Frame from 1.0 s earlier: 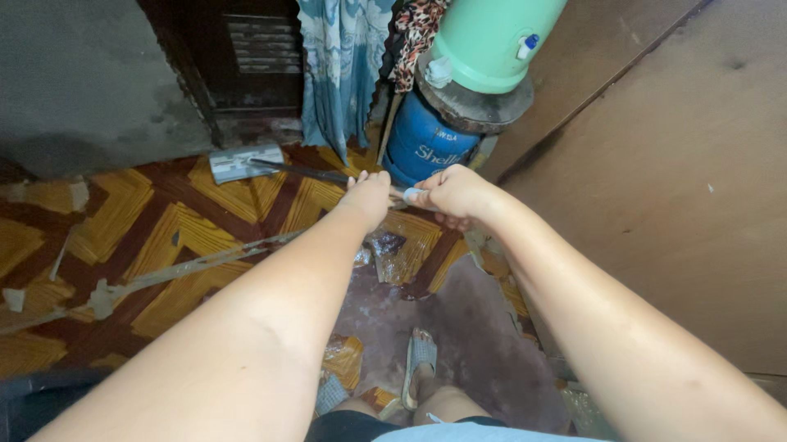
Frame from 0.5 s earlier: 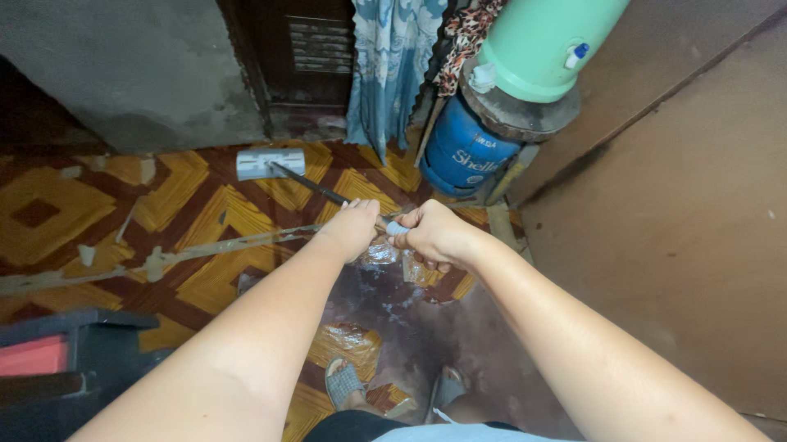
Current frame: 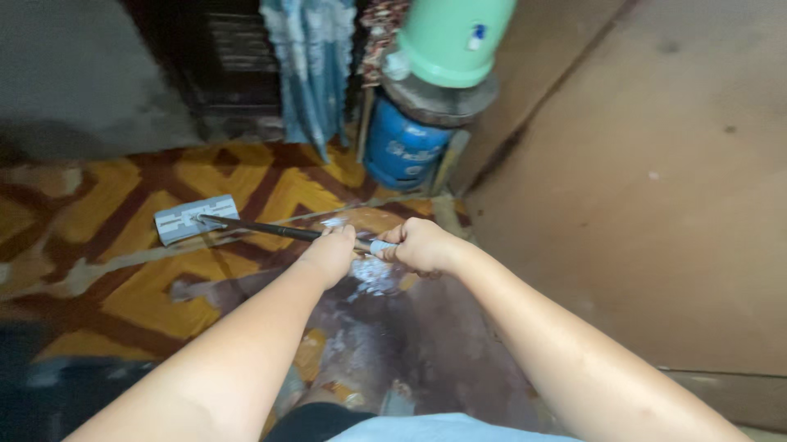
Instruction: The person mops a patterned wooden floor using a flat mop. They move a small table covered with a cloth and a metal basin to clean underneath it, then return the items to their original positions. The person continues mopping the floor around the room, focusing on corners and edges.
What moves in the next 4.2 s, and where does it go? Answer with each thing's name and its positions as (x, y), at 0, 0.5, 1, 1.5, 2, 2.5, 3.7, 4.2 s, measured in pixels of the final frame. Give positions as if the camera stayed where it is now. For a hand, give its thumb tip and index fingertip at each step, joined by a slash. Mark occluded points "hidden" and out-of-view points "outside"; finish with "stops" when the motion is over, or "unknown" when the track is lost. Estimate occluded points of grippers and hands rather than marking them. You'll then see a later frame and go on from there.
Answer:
flat mop with black handle: (277, 230) (368, 208) (209, 206) (278, 155) (170, 201) (385, 228) (149, 216) (163, 248)
left hand: (351, 255)/(348, 240) (417, 249)/(418, 234) (268, 230)/(275, 223) (334, 192)/(337, 184) (235, 236)/(238, 220) (427, 265)/(430, 251) (234, 232)/(238, 221) (271, 239)/(266, 231)
right hand: (382, 256)/(375, 250) (459, 259)/(446, 252) (286, 239)/(290, 226) (341, 200)/(356, 199) (261, 238)/(254, 229) (469, 299)/(465, 274) (278, 250)/(264, 229) (309, 238)/(289, 224)

